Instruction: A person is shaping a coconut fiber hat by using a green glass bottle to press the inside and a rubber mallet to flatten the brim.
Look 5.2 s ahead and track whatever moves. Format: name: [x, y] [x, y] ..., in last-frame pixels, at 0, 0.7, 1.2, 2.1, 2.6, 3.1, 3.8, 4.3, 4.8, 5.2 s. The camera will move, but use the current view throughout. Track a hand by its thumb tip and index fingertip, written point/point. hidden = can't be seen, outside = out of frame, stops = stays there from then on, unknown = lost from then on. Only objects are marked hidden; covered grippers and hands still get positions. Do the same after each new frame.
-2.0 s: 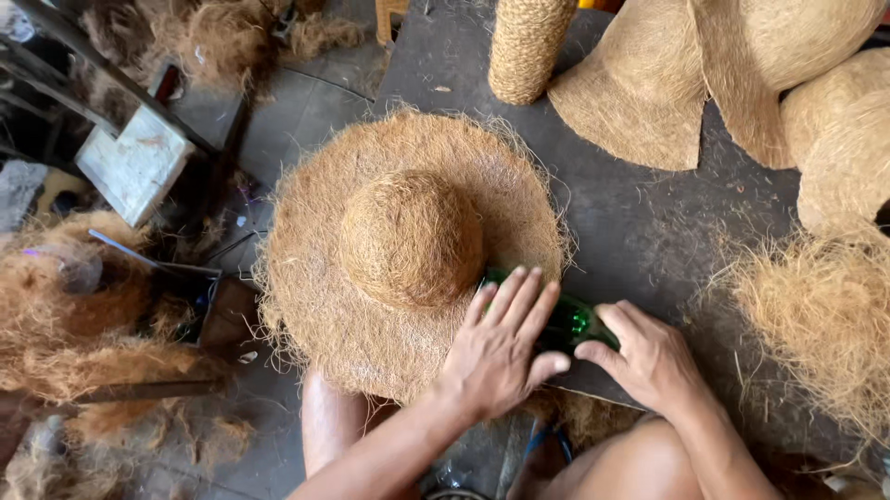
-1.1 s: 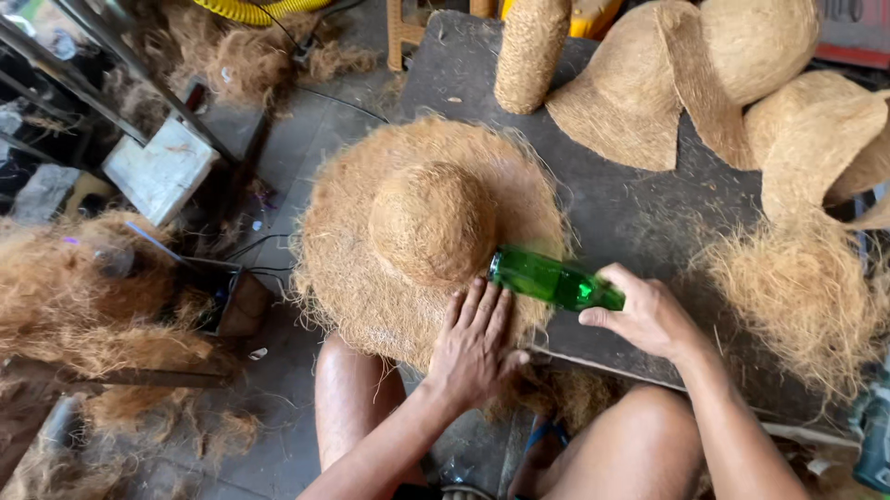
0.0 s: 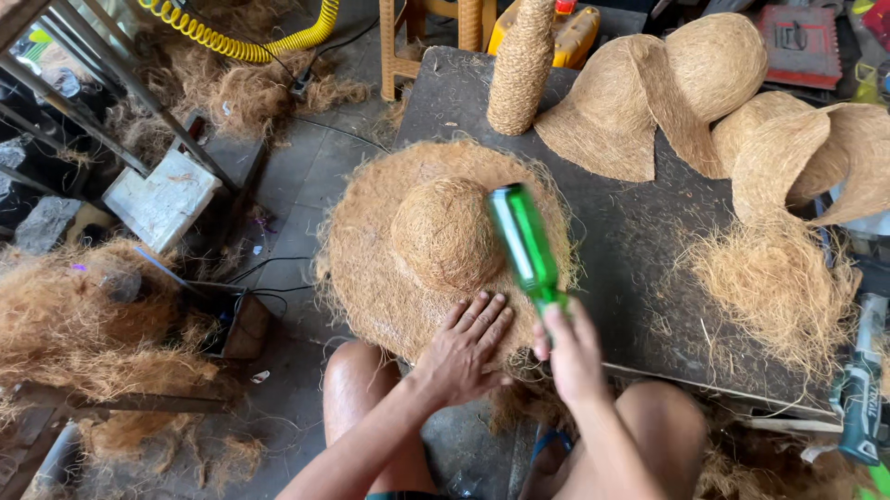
green glass bottle: [527, 247] [548, 293] [615, 242] [692, 205] [688, 214] stops
rubber mallet: [869, 333] [869, 333] [869, 333] [869, 333] [869, 333] [880, 306] [883, 277] [805, 225] [788, 230] [708, 263]
left hand: [513, 384]/[511, 311] [504, 365]/[488, 320] [526, 363]/[510, 308] [534, 371]/[524, 305] [536, 372]/[526, 304] [535, 362]/[522, 307] [614, 317]/[603, 272] [614, 316]/[603, 275] [649, 332]/[645, 264] [664, 359]/[667, 334]
right hand: [550, 303]/[537, 308] [596, 319]/[596, 328] [648, 279]/[647, 286] [683, 257]/[704, 258] [797, 274]/[791, 280] [874, 353]/[888, 324] [859, 319]/[867, 329] [780, 234]/[782, 215] [757, 231]/[709, 238] [678, 296]/[682, 248]

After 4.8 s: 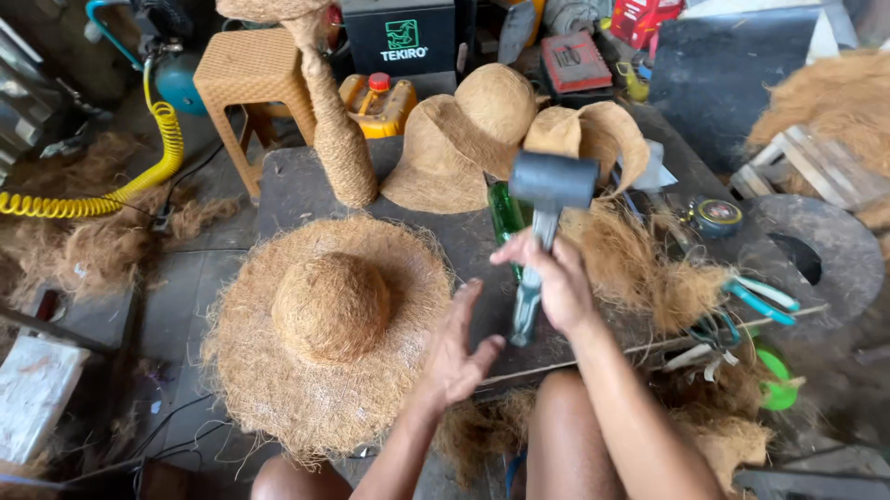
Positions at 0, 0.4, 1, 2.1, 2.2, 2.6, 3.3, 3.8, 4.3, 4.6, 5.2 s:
wide-brimmed coconut fiber hat: [331, 318] [331, 318] [331, 318] [331, 318] [331, 318] [331, 318] [332, 317] [321, 315] [316, 313] [311, 308] [295, 312]
rubber mallet: [544, 226] [512, 270] [499, 280] [448, 277] [382, 276] [428, 299] [429, 350] [406, 359] [392, 360] [416, 372] [409, 383]
left hand: [502, 342]/[481, 285] [522, 359]/[517, 337] [534, 416]/[523, 395] [437, 311]/[449, 308] [392, 299]/[411, 276] [417, 323]/[438, 327] [399, 400]/[383, 370] [365, 396]/[349, 370] [360, 394]/[344, 369] [354, 388]/[336, 363] [328, 408]/[320, 377]
right hand: [524, 235]/[503, 250] [491, 308]/[489, 265] [487, 337]/[483, 333] [431, 394]/[430, 361] [435, 354]/[442, 307] [454, 371]/[440, 326] [488, 407]/[466, 365] [462, 414]/[441, 370] [455, 416]/[430, 372] [474, 434]/[452, 389] [466, 446]/[448, 399]

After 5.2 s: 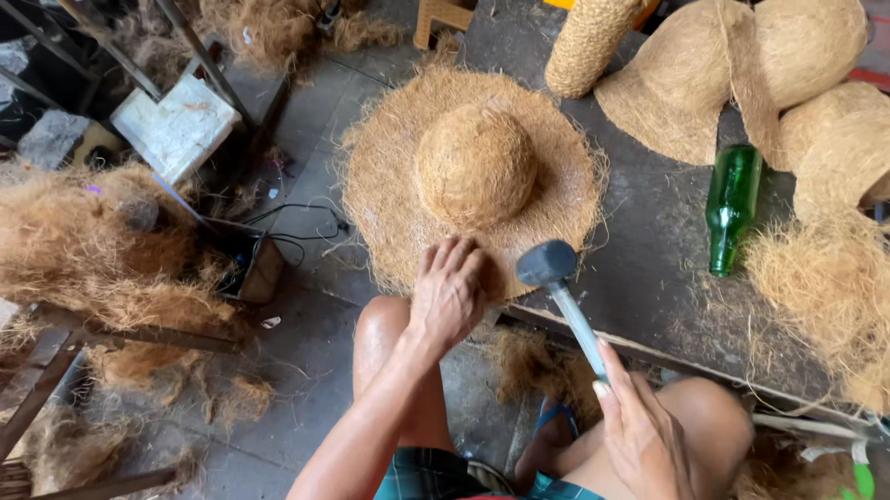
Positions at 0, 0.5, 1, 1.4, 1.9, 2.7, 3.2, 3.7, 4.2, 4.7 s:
wide-brimmed coconut fiber hat: [476, 175] [475, 183] [477, 187] [474, 188] [470, 186] [473, 188] [476, 187] [459, 189] [456, 187] [459, 182]
rubber mallet: [567, 304] [573, 313] [577, 321] [566, 274] [548, 269] [579, 320] [582, 323] [544, 271] [535, 283] [574, 310]
left hand: [478, 284]/[482, 251] [493, 297]/[486, 264] [475, 302]/[474, 271] [500, 321]/[500, 272] [496, 321]/[496, 272] [485, 318]/[496, 275] [485, 326]/[496, 278] [481, 295]/[470, 262] stops
right hand: [602, 391]/[602, 340] [614, 400]/[610, 343] [613, 406]/[612, 349] [593, 369]/[600, 313] [581, 350]/[577, 302] [613, 407]/[613, 349] [615, 405]/[616, 349] [580, 354]/[579, 305] [578, 364]/[571, 311] [609, 393]/[606, 346]

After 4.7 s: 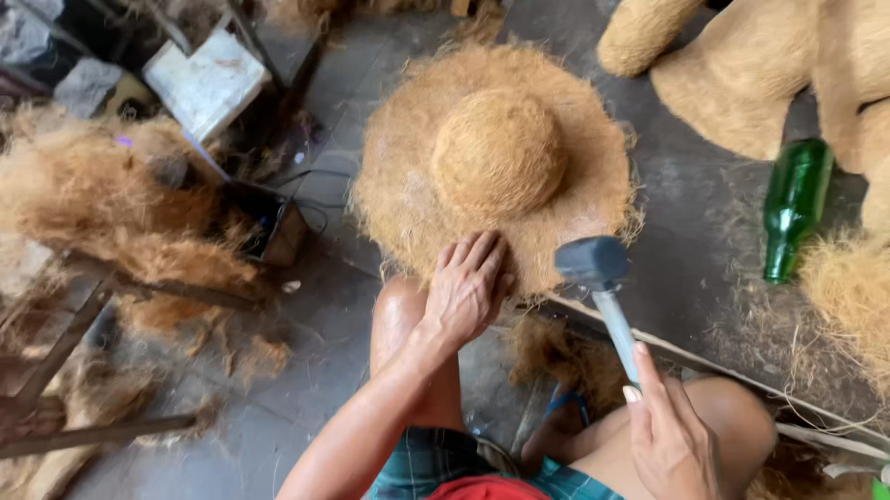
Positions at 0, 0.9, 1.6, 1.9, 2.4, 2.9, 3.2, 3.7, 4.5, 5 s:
wide-brimmed coconut fiber hat: [498, 160] [500, 141] [499, 145] [499, 140] [503, 144] [496, 156] [491, 155] [492, 153] [494, 154] [504, 152]
rubber mallet: [609, 306] [580, 238] [590, 257] [610, 283] [607, 296] [607, 277] [579, 246] [572, 268] [594, 313] [605, 288]
left hand: [510, 274]/[505, 239] [529, 254]/[525, 217] [526, 257]/[524, 217] [527, 256]/[523, 217] [530, 263]/[526, 220] [508, 266]/[507, 227] [521, 266]/[512, 230] [516, 263]/[509, 227] [513, 264]/[512, 228] [489, 265]/[502, 225]
right hand: [639, 395]/[641, 347] [616, 319]/[609, 262] [628, 346]/[623, 289] [637, 367]/[644, 320] [621, 377]/[631, 322] [625, 365]/[633, 307] [604, 338]/[608, 286] [600, 348]/[597, 296] [612, 389]/[619, 341] [625, 370]/[629, 318]

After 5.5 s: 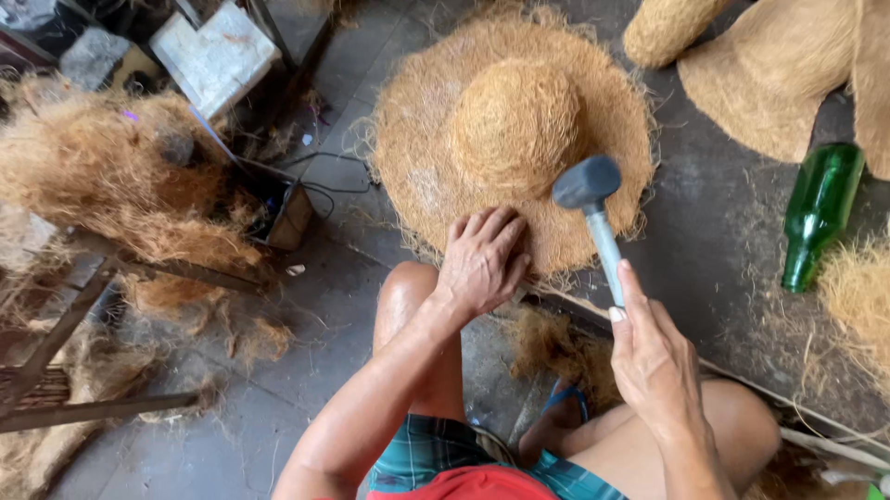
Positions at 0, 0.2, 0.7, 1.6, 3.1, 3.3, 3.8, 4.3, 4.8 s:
rubber mallet: [601, 231] [596, 247] [610, 294] [581, 243] [583, 234] [589, 255] [602, 287] [625, 268] [591, 239]
left hand: [528, 258]/[524, 221] [528, 256]/[522, 219] [527, 255]/[523, 218] [531, 259]/[522, 217] [523, 250]/[514, 212] [523, 248]/[514, 210] [522, 247]/[514, 211] [487, 257]/[509, 216] [539, 252]/[530, 213]
right hand: [622, 318]/[626, 264] [618, 329]/[621, 274] [622, 373]/[632, 331] [610, 322]/[607, 268] [608, 314]/[609, 262] [615, 333]/[615, 280] [620, 364]/[627, 319] [639, 352]/[648, 299] [619, 320]/[615, 263]

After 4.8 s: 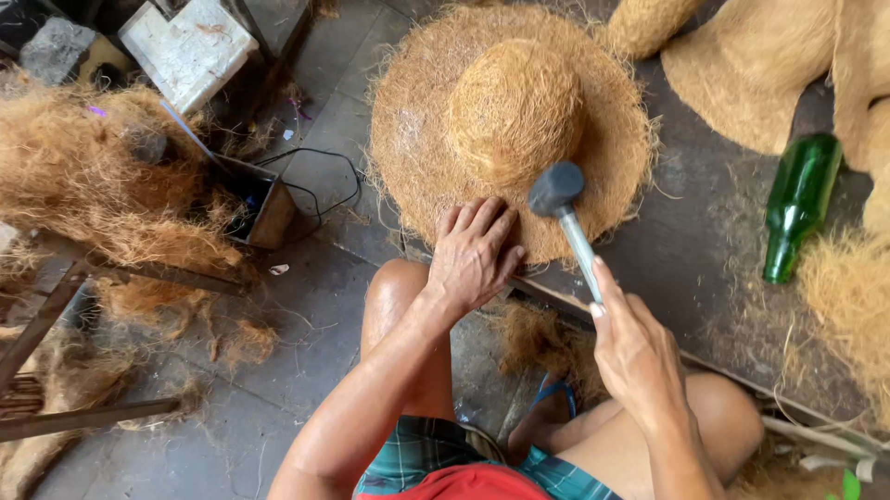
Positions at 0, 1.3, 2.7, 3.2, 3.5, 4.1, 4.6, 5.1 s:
rubber mallet: [576, 235] [607, 293] [571, 276] [584, 290] [648, 278] [598, 237] [582, 235] [587, 275]
right hand: [605, 315]/[600, 258] [621, 374]/[633, 322] [599, 355]/[600, 304] [611, 369]/[613, 316] [651, 359]/[668, 307] [620, 323]/[628, 275] [600, 316]/[608, 268] [610, 354]/[619, 303]

